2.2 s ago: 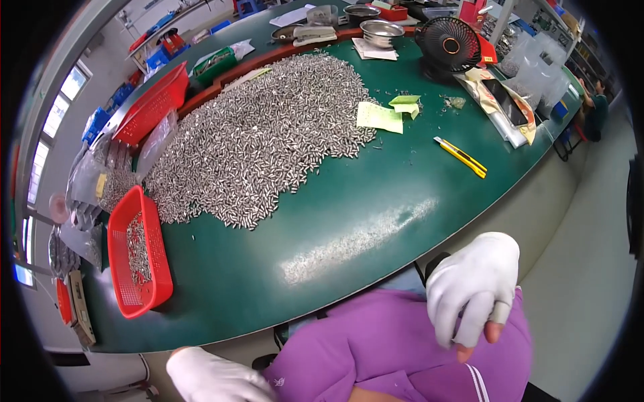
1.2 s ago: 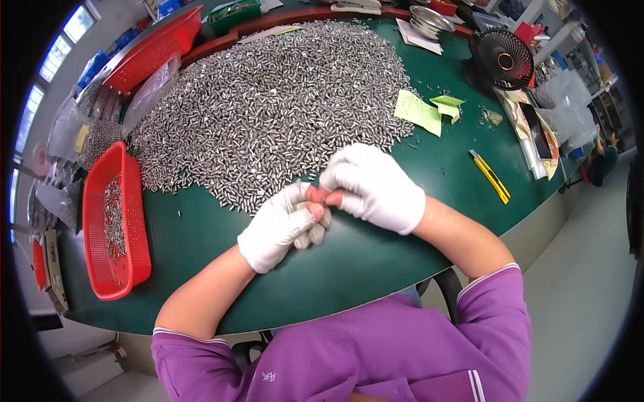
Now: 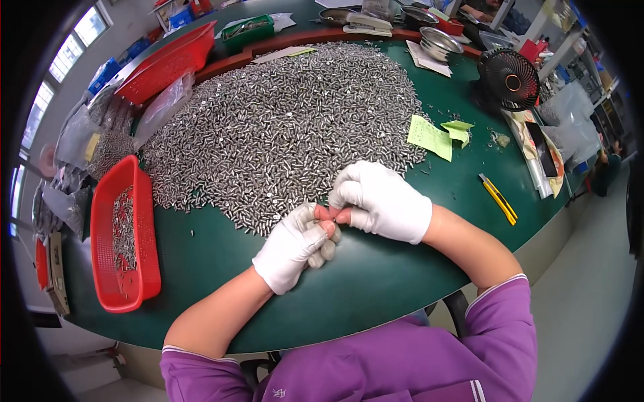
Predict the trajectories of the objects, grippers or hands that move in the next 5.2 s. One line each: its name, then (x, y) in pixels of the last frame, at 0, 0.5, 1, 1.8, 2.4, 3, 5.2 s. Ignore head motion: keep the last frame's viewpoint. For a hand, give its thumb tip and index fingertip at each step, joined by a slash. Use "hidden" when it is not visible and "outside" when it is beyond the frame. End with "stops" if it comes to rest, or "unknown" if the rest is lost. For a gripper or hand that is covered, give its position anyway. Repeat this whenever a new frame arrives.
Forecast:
handful of small metal pins: (323, 223) (317, 224) hidden hidden (310, 223) hidden (307, 219)
left hand: (333, 222)/(333, 225) (315, 208)/(331, 217) (324, 217)/(331, 211) (314, 209)/(324, 215) (304, 199)/(325, 211) (317, 211)/(326, 219) (303, 204)/(317, 212)
right hand: (339, 219)/(336, 207) (352, 181)/(351, 175) (333, 214)/(334, 203) (340, 202)/(342, 192) (343, 198)/(338, 192) (338, 207)/(336, 198) (338, 205)/(336, 197)

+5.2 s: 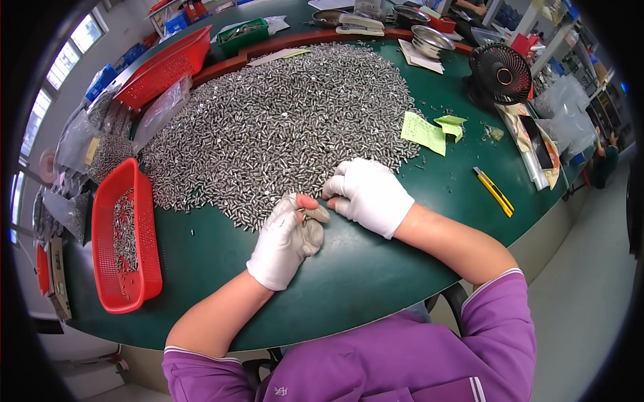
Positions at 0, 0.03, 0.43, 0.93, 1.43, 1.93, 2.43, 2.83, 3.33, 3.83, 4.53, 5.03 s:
handful of small metal pins: (303, 216) (303, 216) (306, 223) stops
left hand: (298, 201)/(312, 209) (297, 201)/(312, 208) (305, 204)/(313, 211) (315, 206)/(319, 213) (324, 217)/(327, 219) (311, 206)/(325, 209) (313, 209)/(320, 215) (325, 217)/(328, 219) (307, 203)/(323, 212) (305, 203)/(322, 210) (321, 211)/(323, 214) (308, 205)/(321, 213)
right hand: (333, 202)/(331, 194) (333, 203)/(331, 195) (338, 199)/(338, 193) (330, 201)/(328, 195) (329, 218)/(319, 209) (354, 162)/(349, 156) (342, 193)/(341, 185) (331, 218)/(324, 207) (349, 174)/(342, 168) (352, 170)/(349, 167) (330, 209)/(331, 200) (354, 166)/(354, 164)

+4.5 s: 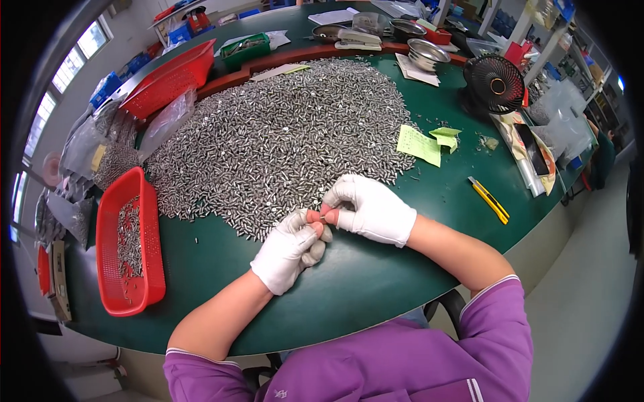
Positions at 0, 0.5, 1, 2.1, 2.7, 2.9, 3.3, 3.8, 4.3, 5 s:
left hand: (319, 221)/(322, 224) (307, 216)/(319, 223) (311, 218)/(320, 221) (311, 218)/(318, 223) (303, 211)/(321, 224) (303, 212)/(320, 224) (309, 217)/(313, 222) (319, 223)/(320, 218) (308, 215)/(318, 220) (320, 223)/(321, 223)
right hand: (328, 219)/(329, 210) (350, 178)/(351, 176) (336, 209)/(337, 201) (335, 213)/(336, 203) (338, 201)/(336, 194) (334, 208)/(333, 200) (334, 211)/(332, 204) (326, 217)/(323, 207) (342, 189)/(337, 181) (325, 223)/(322, 212)

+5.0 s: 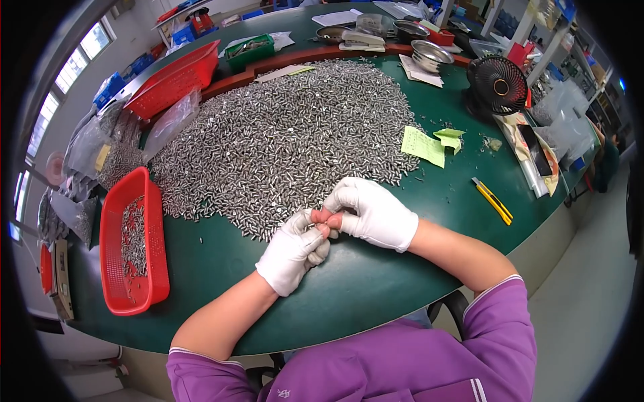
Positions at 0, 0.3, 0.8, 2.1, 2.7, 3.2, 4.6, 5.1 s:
left hand: (325, 224)/(327, 223) (324, 222)/(325, 221) (312, 213)/(326, 219) (320, 220)/(325, 218) (308, 212)/(325, 219) (322, 219)/(326, 222) (311, 213)/(325, 221) (310, 213)/(325, 222)
right hand: (331, 223)/(328, 212) (331, 222)/(328, 213) (343, 196)/(344, 192) (333, 220)/(333, 208) (357, 181)/(355, 175) (336, 220)/(333, 209) (357, 193)/(359, 189) (348, 195)/(346, 188)

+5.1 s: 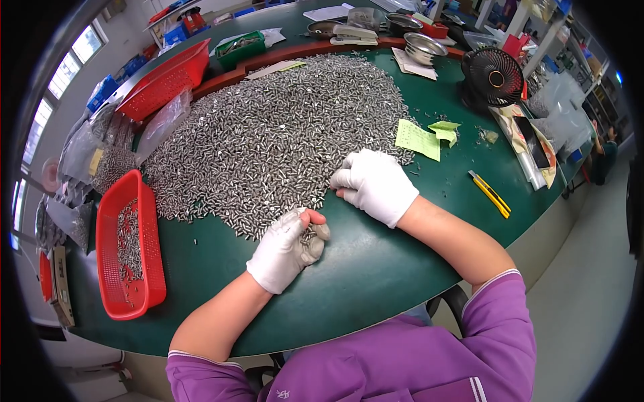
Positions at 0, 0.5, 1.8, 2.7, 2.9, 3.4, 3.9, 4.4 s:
left hand: (304, 211)/(319, 219) (318, 219)/(323, 223) (307, 216)/(316, 219) (315, 217)/(319, 216) (310, 217)/(317, 220) (302, 211)/(319, 216) (303, 214)/(309, 219) (316, 218)/(320, 222)
right hand: (342, 191)/(340, 184) (327, 224)/(325, 213) (333, 194)/(333, 187) (321, 219)/(321, 210) (334, 191)/(331, 185) (339, 199)/(337, 192) (337, 205)/(337, 196) (325, 223)/(322, 212)

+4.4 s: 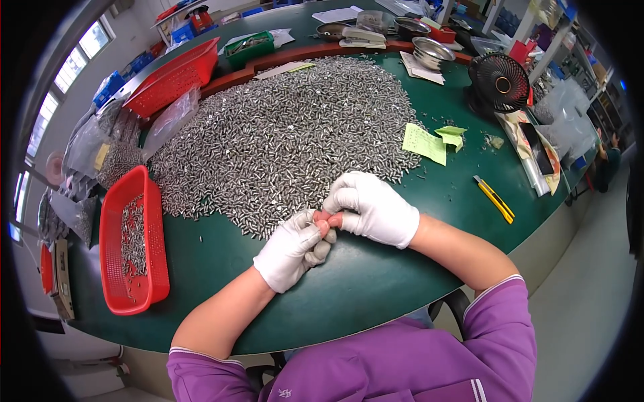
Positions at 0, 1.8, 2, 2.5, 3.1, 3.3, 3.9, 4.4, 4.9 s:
left hand: (323, 219)/(326, 223) (308, 210)/(327, 215) (312, 211)/(325, 215) (324, 221)/(329, 225) (321, 220)/(327, 222) (323, 221)/(326, 221) (313, 212)/(325, 218) (323, 221)/(325, 225) (310, 209)/(327, 219)
right hand: (332, 224)/(329, 212) (349, 196)/(345, 191) (348, 205)/(348, 197) (336, 221)/(338, 210) (340, 205)/(342, 198) (331, 223)/(331, 212) (343, 199)/(343, 193) (335, 214)/(333, 204) (357, 186)/(355, 179)

